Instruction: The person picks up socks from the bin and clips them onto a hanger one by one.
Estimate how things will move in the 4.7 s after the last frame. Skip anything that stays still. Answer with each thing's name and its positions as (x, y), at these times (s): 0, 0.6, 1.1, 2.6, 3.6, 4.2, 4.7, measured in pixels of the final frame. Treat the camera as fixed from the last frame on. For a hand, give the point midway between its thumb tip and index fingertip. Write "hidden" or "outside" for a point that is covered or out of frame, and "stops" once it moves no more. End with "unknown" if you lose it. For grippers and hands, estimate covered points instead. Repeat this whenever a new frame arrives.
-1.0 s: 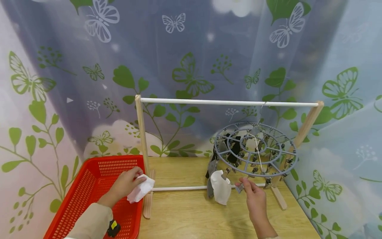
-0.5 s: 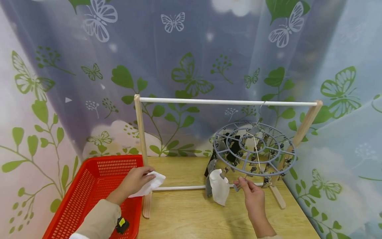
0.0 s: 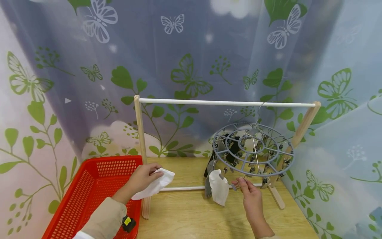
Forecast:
white sock: (156, 183) (173, 180) (191, 187) (216, 199) (219, 200) (220, 201) hidden
left hand: (165, 170) (179, 169) (195, 177) (219, 186) (224, 187) (224, 184) unknown

